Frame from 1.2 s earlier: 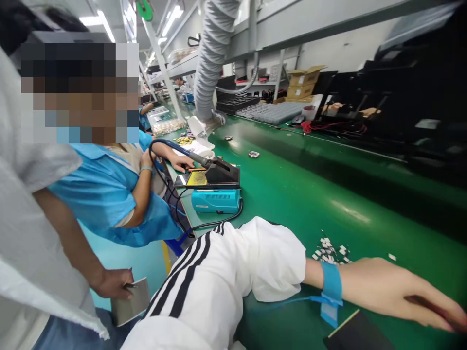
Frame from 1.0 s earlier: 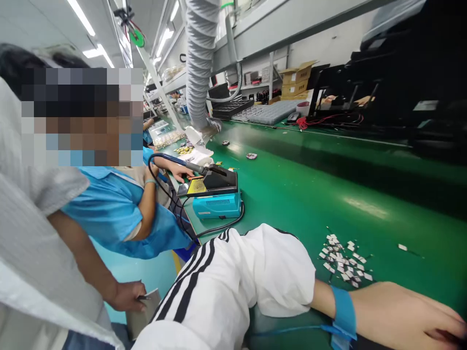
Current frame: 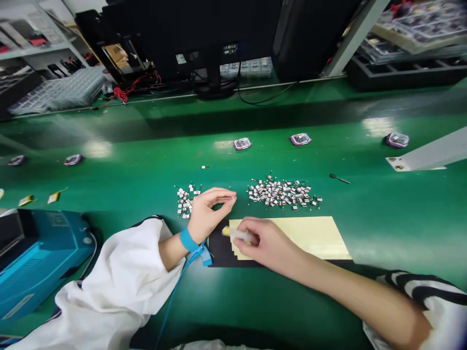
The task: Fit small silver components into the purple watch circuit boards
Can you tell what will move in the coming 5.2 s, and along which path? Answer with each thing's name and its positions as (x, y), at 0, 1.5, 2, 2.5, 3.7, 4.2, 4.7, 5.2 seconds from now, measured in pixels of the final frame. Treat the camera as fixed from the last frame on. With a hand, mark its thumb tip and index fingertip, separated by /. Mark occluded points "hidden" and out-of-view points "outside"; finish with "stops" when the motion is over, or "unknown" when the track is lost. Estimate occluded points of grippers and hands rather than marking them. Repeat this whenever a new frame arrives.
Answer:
metal tweezers with white tips: (241, 235) (265, 201) (278, 195) (279, 225) (233, 257) (247, 228) (258, 211) (256, 210)
small silver component: (234, 197) (242, 215) hidden hidden hidden hidden hidden hidden
small silver component: hidden hidden hidden hidden (220, 186) (231, 212) (236, 217) (238, 219)
left hand: (236, 202)/(236, 195) (243, 217)/(249, 206) (218, 187)/(221, 183) (227, 190)/(224, 189) (216, 190)/(219, 192) (234, 214)/(238, 210) (236, 221)/(242, 213) (237, 223)/(244, 213)
right hand: (238, 240)/(240, 243) (245, 219)/(253, 220) (260, 215)/(280, 215) (268, 246)/(284, 244) (244, 257)/(235, 247) (240, 235)/(244, 240) (239, 220)/(241, 225) (235, 222)/(240, 226)

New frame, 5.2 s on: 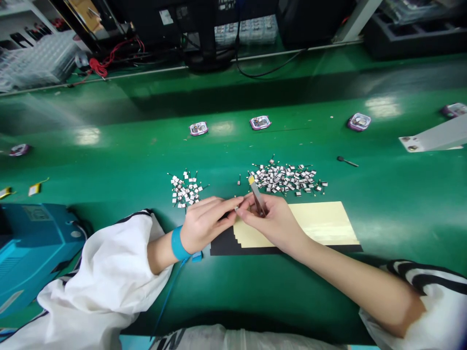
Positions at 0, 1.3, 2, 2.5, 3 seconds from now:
metal tweezers with white tips: (258, 197) (330, 177) hidden hidden hidden
purple watch case with circuit board: (198, 128) (187, 127) (241, 193) (246, 184) hidden
left hand: (237, 212)/(244, 202) (188, 127)/(186, 117) (231, 215)/(246, 164) (236, 218)/(233, 220) (235, 243)/(236, 229)
right hand: (235, 211)/(240, 214) (326, 150)/(319, 191) unknown

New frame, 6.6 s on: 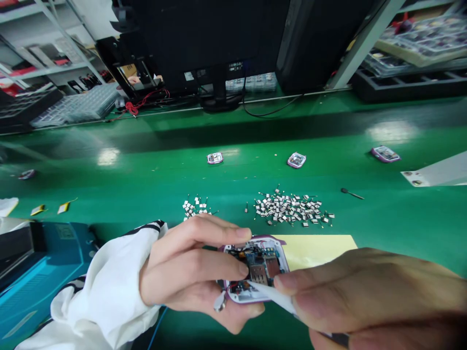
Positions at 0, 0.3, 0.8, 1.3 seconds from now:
purple watch case with circuit board: (255, 268) (254, 264) (173, 149) (169, 160)
purple watch case with circuit board: (215, 157) (215, 157) (215, 157) (195, 160)
left hand: (259, 327)/(242, 272) (263, 311)/(242, 268) (175, 153)/(171, 153) (203, 162)/(203, 149)

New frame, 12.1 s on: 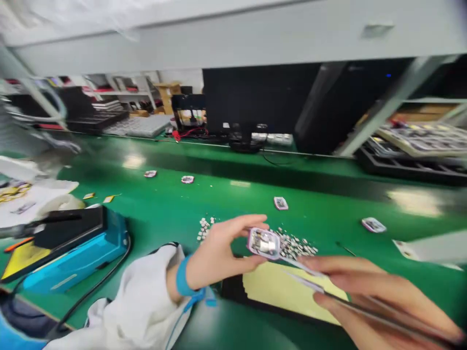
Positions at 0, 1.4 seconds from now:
purple watch case with circuit board: (264, 243) (274, 263)
left hand: (264, 266)/(267, 224) (272, 290)/(259, 276)

